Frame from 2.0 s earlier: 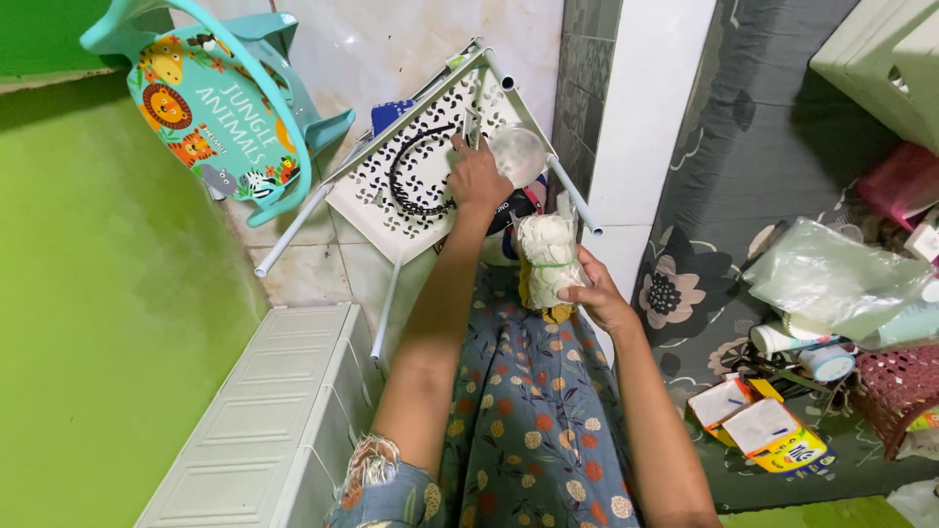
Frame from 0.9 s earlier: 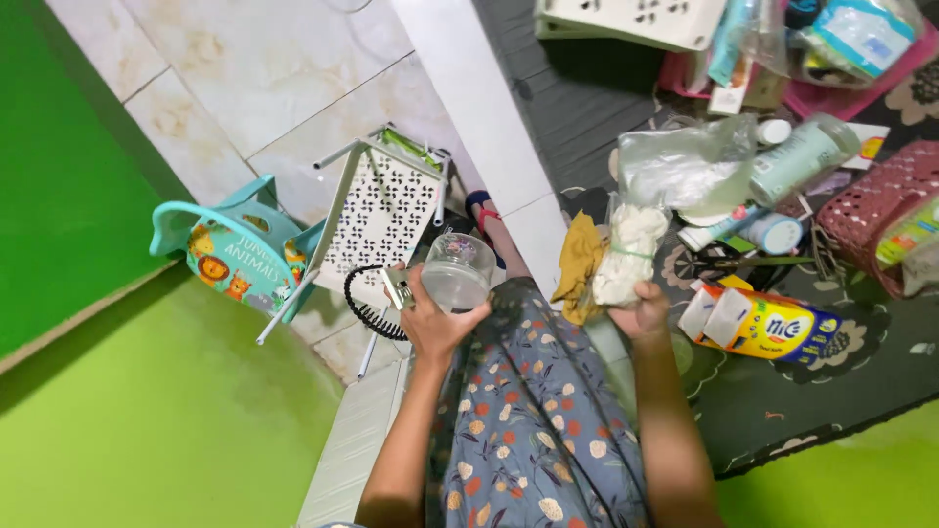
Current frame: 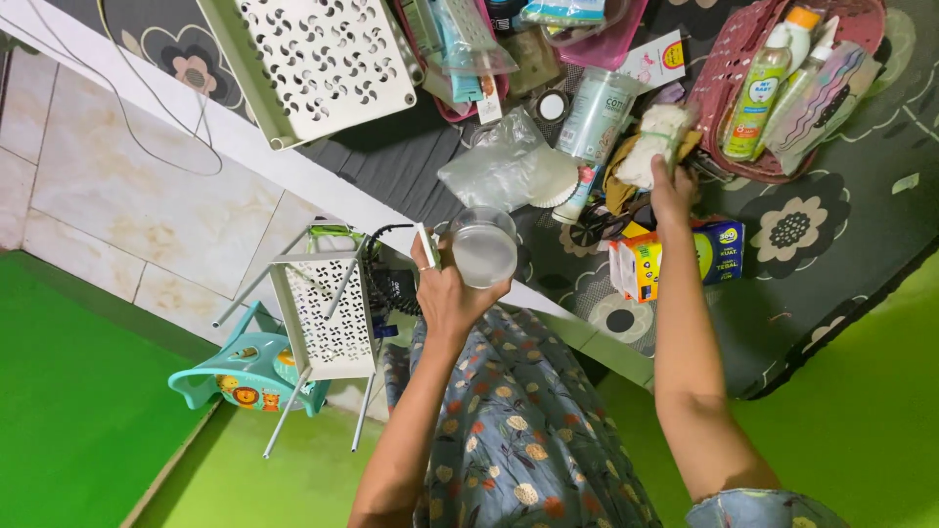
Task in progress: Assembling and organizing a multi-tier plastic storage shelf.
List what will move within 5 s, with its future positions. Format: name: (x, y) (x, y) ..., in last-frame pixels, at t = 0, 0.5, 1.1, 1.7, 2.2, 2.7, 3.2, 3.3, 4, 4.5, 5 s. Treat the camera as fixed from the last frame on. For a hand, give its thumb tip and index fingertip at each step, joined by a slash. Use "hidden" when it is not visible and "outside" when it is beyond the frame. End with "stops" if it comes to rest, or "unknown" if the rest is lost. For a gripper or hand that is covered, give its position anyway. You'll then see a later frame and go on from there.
clear round plastic jar: (483, 246) (606, 194) outside outside outside outside hidden hidden hidden hidden hidden
black toothed headband: (381, 267) (476, 217) (528, 211) (628, 137) (669, 45) (669, 45) (669, 45) (669, 45) hidden hidden hidden
small white card of hair clips: (427, 246) (531, 185) (491, 157) (543, 115) (533, 97) (524, 79) hidden hidden hidden hidden hidden
white perforated shelf unit: (326, 312) (326, 312) (326, 312) (326, 312) (326, 312) (326, 312) (326, 312) (326, 312) (326, 312) (342, 327) (306, 372)
white shelf pole: (343, 286) (343, 286) (343, 286) (343, 286) (343, 286) (343, 286) (343, 286) (343, 286) (343, 286) (354, 306) (321, 342)
left hand: (505, 275)/(449, 231) (600, 247)/(550, 174) (525, 170)/(518, 130) (567, 122)/(577, 95) (603, 164)/(596, 108) (485, 264)/(479, 247) (408, 385)/(406, 379) (406, 395)/(406, 389) (424, 376)/(423, 371) (391, 383)/(399, 373) (352, 383)/(347, 379)
right hand: (658, 155)/(661, 150) (600, 198)/(591, 174) (660, 56)/(651, 53) (683, 123)/(681, 113) (683, 113)/(700, 100) (520, 200)/(520, 186) (379, 272)/(374, 272) (371, 269)/(368, 271) (420, 276)/(421, 275) (371, 270)/(383, 279) (366, 311)/(378, 305)

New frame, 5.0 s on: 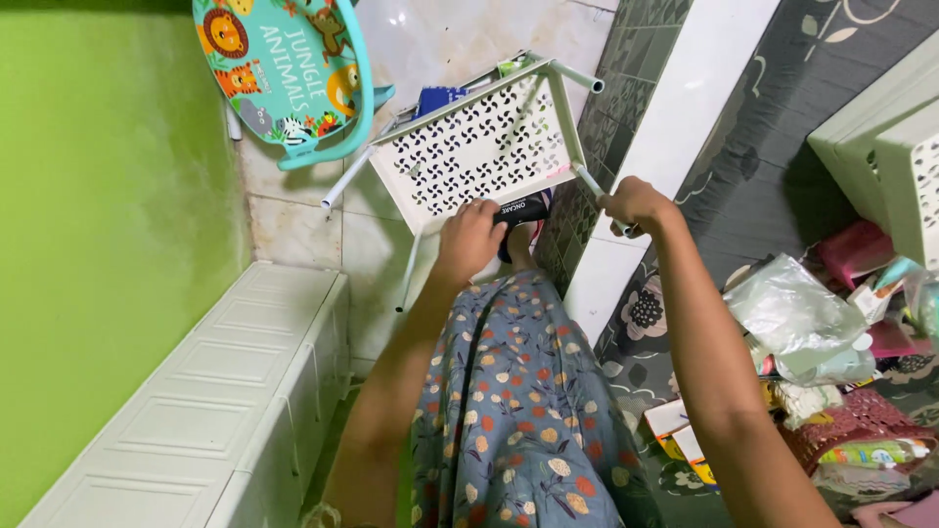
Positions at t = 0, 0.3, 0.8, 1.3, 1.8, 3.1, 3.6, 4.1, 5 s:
white perforated shelf unit: (477, 150) (473, 143) (477, 149) (477, 151) (484, 154) (492, 157) (513, 181) (529, 178) (550, 183)
white shelf pole: (603, 197) (602, 195) (610, 204) (664, 137) (603, 63) (552, 57) (413, 181) (409, 153) hidden
white shelf pole: (575, 75) (575, 75) (575, 75) (575, 75) (583, 96) (542, 61) (415, 185) (417, 155) hidden
white shelf pole: (349, 176) (349, 176) (349, 176) (349, 176) (349, 176) (349, 176) (349, 176) (400, 194) (404, 181)
left hand: (502, 225)/(495, 212) (545, 188)/(550, 178) (530, 193)/(544, 161) (533, 194)/(538, 167) (483, 120)/(504, 80) (476, 182)/(482, 160) (417, 207)/(416, 205) (442, 186)/(438, 188) (459, 186)/(456, 189)
right hand: (599, 205)/(610, 217) (600, 186)/(580, 209) (590, 194)/(586, 217) (657, 188)/(668, 194) (579, 76)/(559, 88) (561, 118)/(556, 114) (402, 188)/(406, 208) (419, 185)/(418, 195) (430, 205)/(434, 193)

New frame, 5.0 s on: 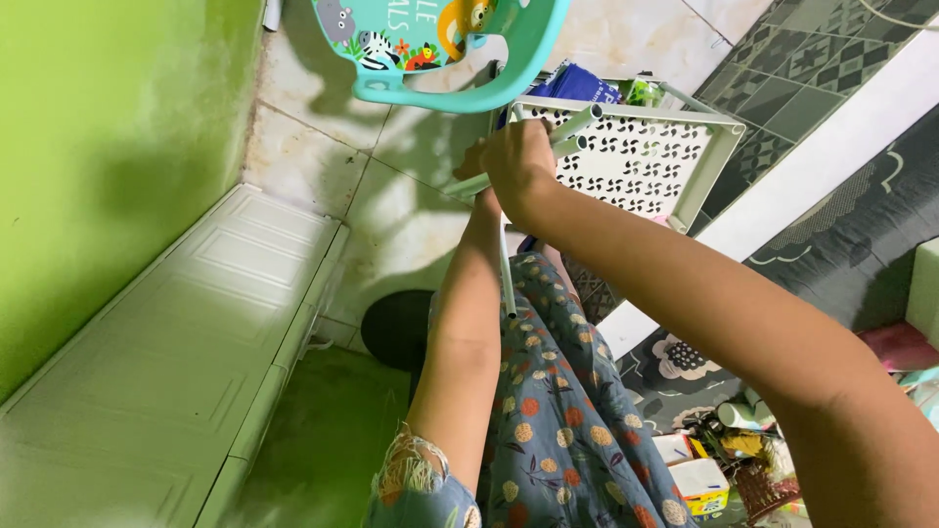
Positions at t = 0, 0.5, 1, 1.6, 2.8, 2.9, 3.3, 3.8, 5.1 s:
white perforated shelf unit: (619, 166) (610, 175) (616, 172) (584, 149) (605, 132) (612, 126) (613, 119) (588, 110) (623, 83)
white shelf pole: (519, 129) (522, 163) hidden hidden hidden hidden hidden hidden hidden
white shelf pole: (506, 271) (506, 271) (506, 271) (488, 247) (549, 252) (553, 250) (553, 273) (539, 228) hidden
bunch of white shelf poles: (525, 154) (538, 140) (546, 168) (559, 228) (541, 274) (547, 278) (582, 269) (533, 226) outside
left hand: (505, 141)/(498, 144) (497, 154)/(491, 162) (493, 161)/(488, 163) (471, 192)/(472, 193) (500, 191)/(499, 192) (503, 199)/(502, 198) (502, 198)/(499, 198) (491, 200)/(482, 204) (938, 282)/outside
right hand: (510, 163)/(513, 148) (503, 146)/(500, 158) (471, 182)/(495, 156) (509, 219)/(508, 225) (500, 262)/(506, 255) (509, 260)/(510, 254) (516, 243)/(508, 250) (493, 249)/(504, 245) outside

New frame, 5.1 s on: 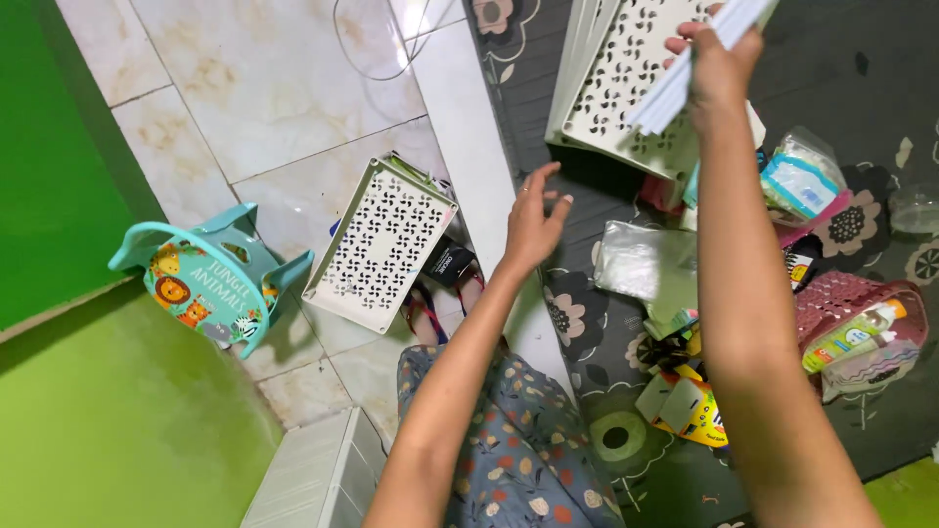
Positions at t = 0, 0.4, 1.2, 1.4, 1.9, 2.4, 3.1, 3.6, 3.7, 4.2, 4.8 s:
bunch of white shelf poles: (698, 62) (656, 43) outside outside outside outside hidden hidden hidden hidden hidden
white perforated tray: (653, 81) (671, 68) (670, 72) (663, 69) (632, 76) (643, 63) hidden hidden hidden hidden hidden
small pink basket of toiletries: (675, 191) (675, 191) (675, 191) (675, 191) (675, 191) (675, 191) (675, 191) (698, 181) (717, 181) (757, 179) (761, 148)
pink tray with blue-labelled packet: (801, 188) (801, 188) (801, 188) (801, 188) (801, 188) (801, 188) (801, 188) (835, 181) (848, 176) (879, 171) hidden
clear plastic bag: (643, 261) (643, 261) (643, 261) (643, 261) (643, 261) (643, 261) (643, 261) (664, 266) (661, 261) (696, 283) (666, 242)
pale green cotton bud canister: hidden (751, 269) (751, 269) (751, 269) (751, 269) (751, 269) (751, 269) (751, 269) (756, 258) (754, 274) (722, 256)
left hand: (568, 199)/(556, 165) (573, 147)/(556, 125) (592, 144)/(582, 125) (581, 136)/(572, 118) (508, 134)/(530, 137) (541, 53)/(561, 54) (587, 119)/(594, 118) (596, 262)/(591, 238) (602, 268)/(592, 237) (637, 278)/(630, 240) (415, 297)/(403, 289)
right hand: (697, 25)/(712, 9) (614, 60)/(644, 32) (711, 135)/(727, 98) (707, 135)/(721, 94) (638, 186)/(632, 173) (624, 145)/(613, 136) (671, 97)/(678, 83) (631, 203)/(663, 163) (644, 203)/(681, 164) (689, 209)/(713, 181) (524, 249)/(518, 238)

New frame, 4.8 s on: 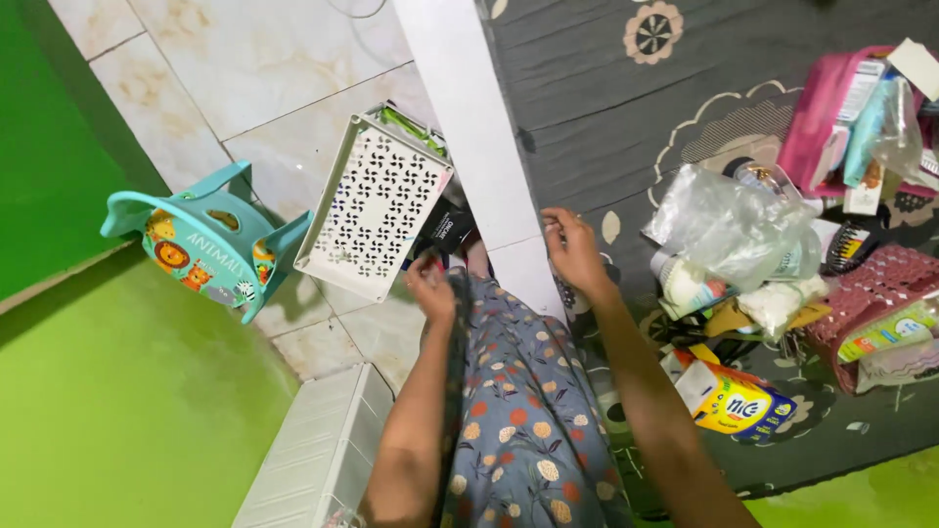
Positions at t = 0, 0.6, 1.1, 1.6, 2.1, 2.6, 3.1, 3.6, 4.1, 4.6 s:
white perforated shelf unit: (376, 208) (386, 213) (380, 235) (360, 278) (351, 301) (517, 178) (654, 67) (675, 54) (672, 54) (708, 74)
left hand: (435, 266)/(422, 257) (374, 285)/(368, 277) (382, 327)/(382, 309) (364, 354)/(365, 344) (314, 390)/(327, 374) (350, 323)/(356, 290) (446, 151)/(483, 136) (463, 128)/(492, 126) (466, 143)/(487, 125) (538, 160)/(564, 161)
right hand: (551, 225)/(545, 211) (440, 163)/(440, 138) (426, 182)/(425, 173) (413, 193)/(413, 185) (450, 176)/(454, 174) (802, 66)/(777, 66) outside/(869, 2) (776, 158)/(826, 132) (541, 192)/(530, 177) (574, 211)/(563, 190)

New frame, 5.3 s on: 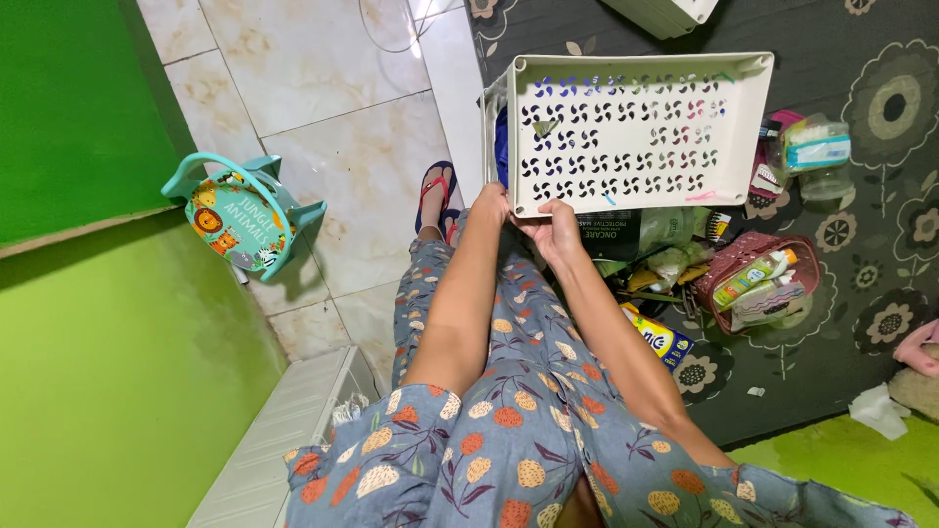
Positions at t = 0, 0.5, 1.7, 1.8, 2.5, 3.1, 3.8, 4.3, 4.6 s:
white perforated shelf unit: (638, 135) (651, 145) (668, 179) (665, 190) (665, 214) (673, 219) (661, 222) (643, 239) (649, 247)
left hand: (458, 175)/(475, 175) (446, 198)/(461, 198) (537, 186)/(546, 189) (540, 195)/(553, 199) (571, 105)/(587, 122) (582, 114)/(592, 112) (580, 98)/(589, 113) (551, 142)/(551, 145) (533, 132)/(543, 140)
right hand: (543, 207)/(528, 194) (552, 205)/(533, 189) (578, 220)/(556, 217) (589, 227)/(570, 239) (578, 115)/(602, 130) (596, 117)/(605, 129) (582, 129)/(592, 127) (665, 115)/(680, 95) (754, 284)/(788, 281)

